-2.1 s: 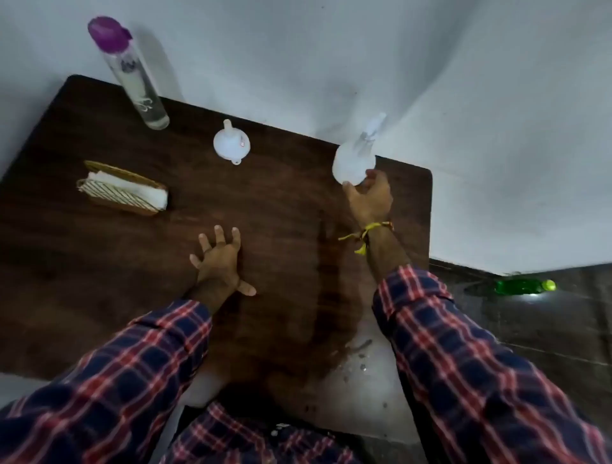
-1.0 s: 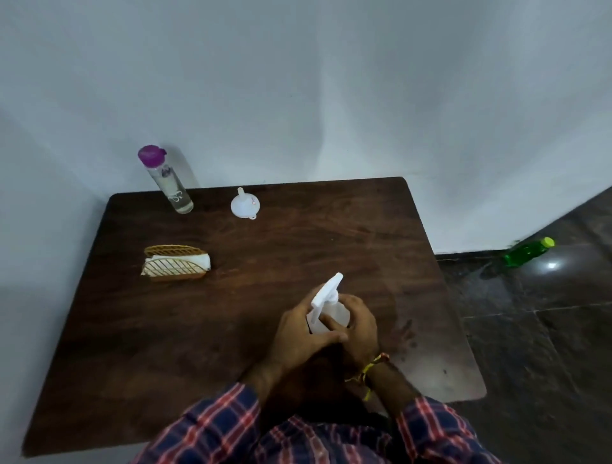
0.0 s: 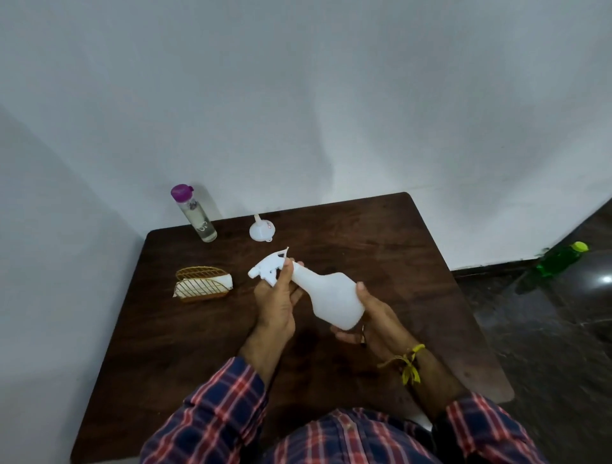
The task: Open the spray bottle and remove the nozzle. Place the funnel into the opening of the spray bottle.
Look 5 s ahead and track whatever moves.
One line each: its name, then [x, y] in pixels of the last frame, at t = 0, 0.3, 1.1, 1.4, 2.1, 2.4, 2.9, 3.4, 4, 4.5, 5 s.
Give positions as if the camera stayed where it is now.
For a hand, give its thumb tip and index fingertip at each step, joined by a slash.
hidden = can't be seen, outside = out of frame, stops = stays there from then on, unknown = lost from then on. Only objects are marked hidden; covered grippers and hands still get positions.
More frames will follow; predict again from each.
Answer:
white plastic spray bottle body: [334, 298] [333, 294] [331, 292] [344, 288] [346, 300] [340, 302] stops
white trigger nozzle with tube: [270, 266] [263, 272] [266, 253] [246, 260] [199, 322] [203, 338] [214, 328] [208, 324] stops
white plastic funnel: [262, 230] [262, 230] [262, 230] [262, 230] [262, 230] [262, 230] [262, 230] [262, 230] [262, 230] [264, 245] [264, 267]
left hand: [291, 264]/[290, 262] [286, 267]/[283, 265] [286, 251]/[285, 248] [265, 247]/[260, 249] [215, 312]/[211, 319] [218, 332]/[213, 338] [226, 327]/[188, 327] [270, 347]/[236, 306] [273, 346]/[248, 302] [271, 347]/[248, 303] [268, 332]/[245, 301]
right hand: [353, 284]/[340, 292] [342, 298]/[346, 287] [333, 294]/[340, 273] [338, 313]/[355, 265] [334, 323]/[360, 292] [331, 325]/[360, 295] [318, 331]/[341, 335] [283, 313]/[297, 315] [240, 246]/[249, 227] [249, 258]/[261, 234] [253, 252]/[261, 254]

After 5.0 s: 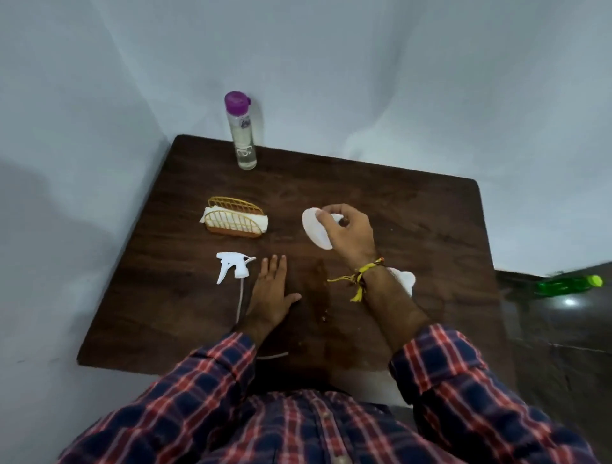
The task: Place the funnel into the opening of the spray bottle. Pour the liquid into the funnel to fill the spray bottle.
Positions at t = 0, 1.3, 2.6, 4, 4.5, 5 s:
white plastic spray bottle body: [403, 281] [403, 307] [395, 294] stops
white plastic funnel: [320, 227] [412, 278] [427, 280] stops
purple bottle cap: [237, 102] [237, 102] [237, 102] [237, 102] [237, 102] [258, 113]
left hand: [300, 292]/[282, 253] [412, 302]/[397, 276] [233, 288]/[213, 270] [237, 330]/[204, 267] stops
right hand: [319, 210]/[322, 213] [423, 260]/[417, 262] [302, 257]/[299, 257] [254, 197]/[259, 188] [231, 146]/[257, 137] [241, 140]/[263, 134]

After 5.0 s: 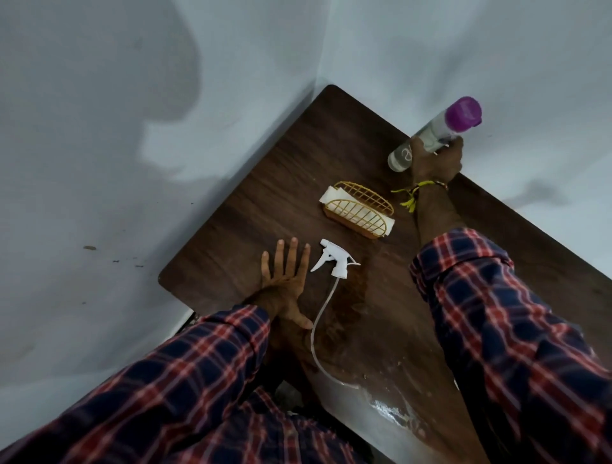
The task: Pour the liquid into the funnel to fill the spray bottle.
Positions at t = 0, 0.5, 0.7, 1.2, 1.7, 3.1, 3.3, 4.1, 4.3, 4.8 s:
tall clear bottle with printed design: [424, 143] [464, 265] [458, 316] [456, 375] [471, 370] [462, 401] [466, 412] [462, 415] [473, 424] outside
purple bottle cap: [464, 114] [513, 252] [509, 323] [580, 420] [594, 403] [534, 430] outside [553, 450] [476, 388] [429, 353]
left hand: [311, 329]/[304, 245] [301, 284]/[302, 234] [448, 328]/[450, 264] outside outside/[595, 383] [556, 445]/[507, 380] outside/[572, 450] outside/[538, 422] [469, 407]/[475, 365] [424, 382]/[438, 330]
right hand: [419, 134]/[443, 137] [453, 263]/[485, 259] [445, 319]/[484, 307] [467, 390]/[503, 359] [483, 371]/[501, 359] [452, 399]/[477, 380] [456, 409]/[479, 387] [449, 425]/[476, 403] [456, 432]/[494, 415] outside

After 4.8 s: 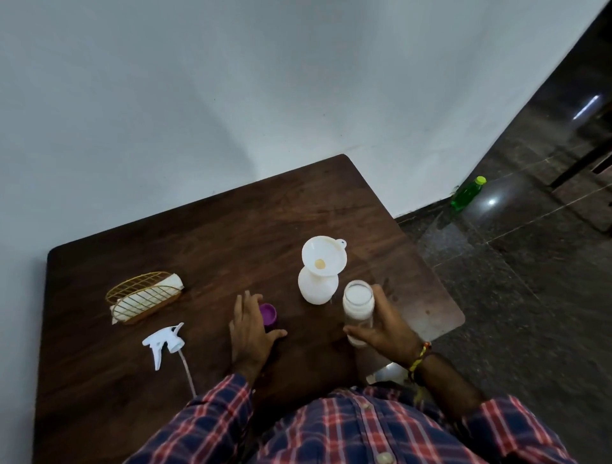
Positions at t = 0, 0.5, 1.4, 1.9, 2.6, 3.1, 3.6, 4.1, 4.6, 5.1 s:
tall clear bottle with printed design: [359, 311] [376, 263] [391, 251] [392, 249] stops
left hand: [288, 331]/[261, 296] [353, 268]/[318, 225] [354, 271]/[327, 239] stops
right hand: [343, 326]/[356, 292] [367, 279]/[375, 248] [381, 265]/[371, 234] stops

